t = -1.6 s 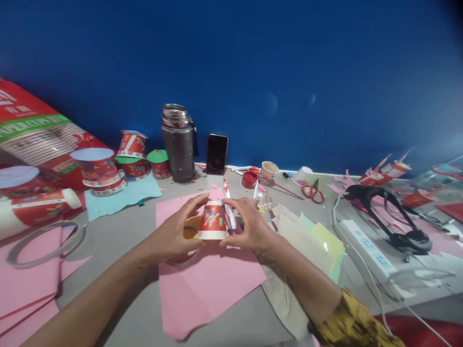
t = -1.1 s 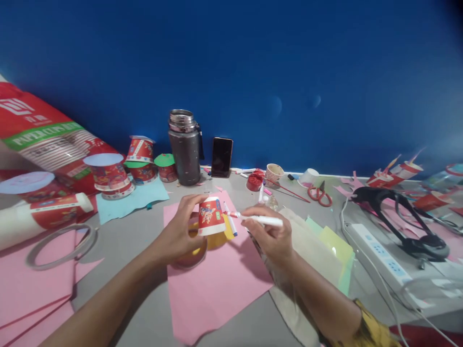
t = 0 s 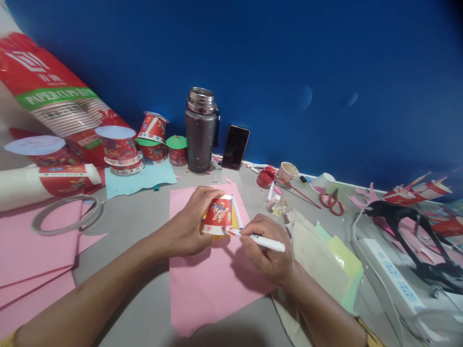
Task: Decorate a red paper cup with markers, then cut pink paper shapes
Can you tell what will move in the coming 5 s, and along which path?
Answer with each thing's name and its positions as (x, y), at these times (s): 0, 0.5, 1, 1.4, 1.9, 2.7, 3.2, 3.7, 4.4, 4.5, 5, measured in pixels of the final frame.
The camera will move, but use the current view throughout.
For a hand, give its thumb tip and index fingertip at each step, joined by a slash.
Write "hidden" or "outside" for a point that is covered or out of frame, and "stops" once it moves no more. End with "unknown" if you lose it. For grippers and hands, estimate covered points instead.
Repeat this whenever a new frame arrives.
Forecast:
white marker with red tip: (256, 239) (256, 239) (257, 237) (255, 239) (257, 237) (269, 226) (262, 230) stops
left hand: (217, 233)/(227, 197) (223, 236)/(227, 198) (220, 234)/(226, 196) (220, 236)/(227, 197) (218, 233)/(225, 196) (216, 227)/(218, 191) stops
right hand: (245, 235)/(240, 241) (243, 236)/(238, 242) (246, 232)/(243, 241) (242, 235)/(240, 243) (248, 230)/(245, 241) (260, 221)/(256, 231) (253, 225)/(250, 233) (254, 226)/(250, 234) (255, 224)/(251, 234) stops

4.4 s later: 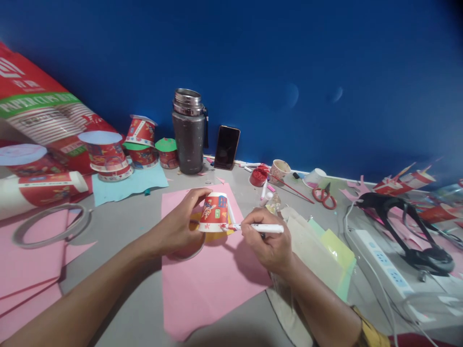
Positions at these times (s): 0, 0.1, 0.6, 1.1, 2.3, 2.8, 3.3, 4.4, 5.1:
red paper cup: (214, 213) (214, 213) (214, 213) (213, 209) (203, 193) (203, 194) (203, 195) (200, 195) (199, 194)
white marker with red tip: (255, 227) (255, 228) (255, 226) (266, 211) (258, 200) (277, 183) (275, 189) (273, 191) (274, 192)
left hand: (206, 228)/(213, 193) (205, 229)/(213, 194) (207, 229)/(212, 193) (204, 226)/(210, 190) (206, 205)/(193, 178) stops
right hand: (246, 222)/(242, 233) (245, 223)/(242, 234) (247, 222)/(244, 233) (256, 209)/(251, 207) (252, 202)/(248, 194) (277, 186)/(274, 185) (278, 192)/(274, 189) (279, 189)/(276, 190) (232, 220)/(227, 220)

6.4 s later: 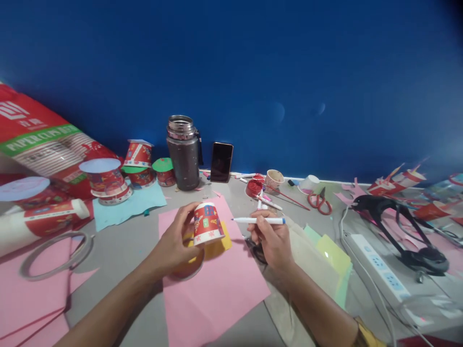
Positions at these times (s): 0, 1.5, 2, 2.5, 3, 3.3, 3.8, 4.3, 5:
red paper cup: (208, 224) (209, 231) (196, 218) (199, 222) (197, 221) (194, 223) stops
white marker with blue end: (259, 221) (321, 282) (233, 211) (234, 210) (254, 196) (248, 205) (236, 219) stops
left hand: (205, 241)/(201, 205) (213, 235)/(206, 210) (203, 233)/(192, 202) (204, 240)/(194, 204) (201, 236)/(192, 202) (197, 238)/(186, 199) (197, 239)/(189, 200) stops
right hand: (258, 213)/(253, 218) (307, 276)/(300, 257) (230, 201)/(230, 216) (231, 201)/(227, 214) (247, 186)/(243, 202) unknown

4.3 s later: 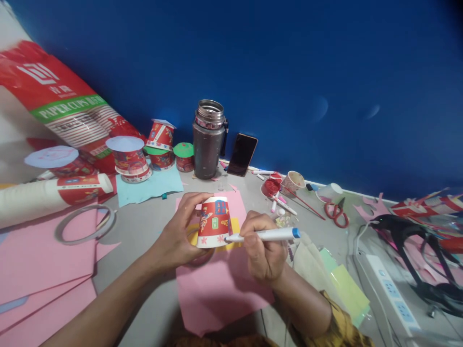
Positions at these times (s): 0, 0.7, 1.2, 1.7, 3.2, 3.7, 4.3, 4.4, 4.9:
white marker with blue end: (264, 235) (263, 232) (262, 233) (259, 235) (254, 234) (256, 233) (259, 231) (258, 230) (265, 229)
right hand: (247, 232)/(240, 241) (244, 230)/(240, 239) (244, 230)/(240, 240) (241, 232)/(237, 243) (238, 231)/(233, 242) (239, 228)/(234, 239) (243, 227)/(237, 237) (243, 226)/(236, 237) (250, 222)/(244, 235)

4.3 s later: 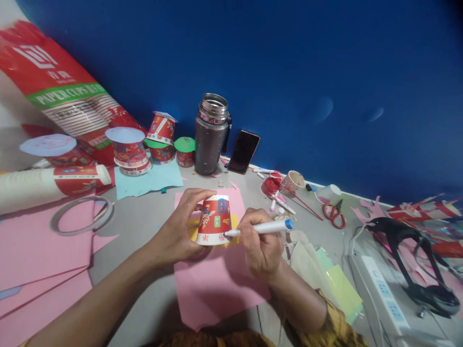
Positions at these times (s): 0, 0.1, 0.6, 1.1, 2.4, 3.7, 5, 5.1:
white marker with blue end: (260, 228) (259, 228) (266, 227) (262, 228) (257, 231) (250, 231) (247, 232) (246, 231)
left hand: (215, 234)/(217, 195) (216, 234)/(217, 196) (215, 235)/(215, 194) (216, 235)/(216, 196) (217, 235)/(217, 197) (222, 255)/(219, 197) stops
right hand: (244, 223)/(238, 234) (244, 223)/(237, 234) (251, 219)/(245, 231) (247, 222)/(240, 234) (241, 227)/(237, 236) (236, 227)/(230, 237) (232, 228)/(227, 238) (231, 228)/(226, 237)

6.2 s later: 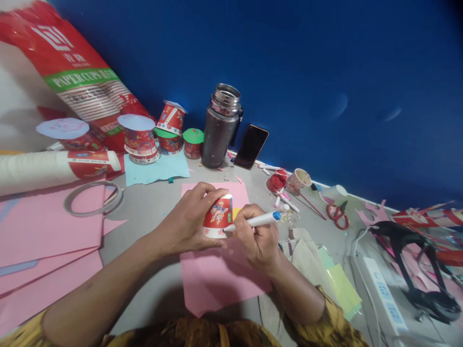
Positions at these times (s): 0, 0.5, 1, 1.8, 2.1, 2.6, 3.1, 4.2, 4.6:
left hand: (227, 245)/(229, 193) (226, 242)/(230, 195) (227, 240)/(230, 197) (226, 242)/(229, 196) (225, 242)/(229, 194) (226, 242)/(230, 193) (226, 240)/(231, 194) (226, 258)/(230, 192) (227, 258)/(231, 192)
right hand: (238, 220)/(232, 227) (234, 221)/(229, 230) (233, 222)/(228, 232) (232, 221)/(229, 229) (234, 221)/(231, 230) (247, 215)/(242, 226) (241, 218)/(236, 228) (248, 212)/(243, 224) (239, 220)/(235, 230)

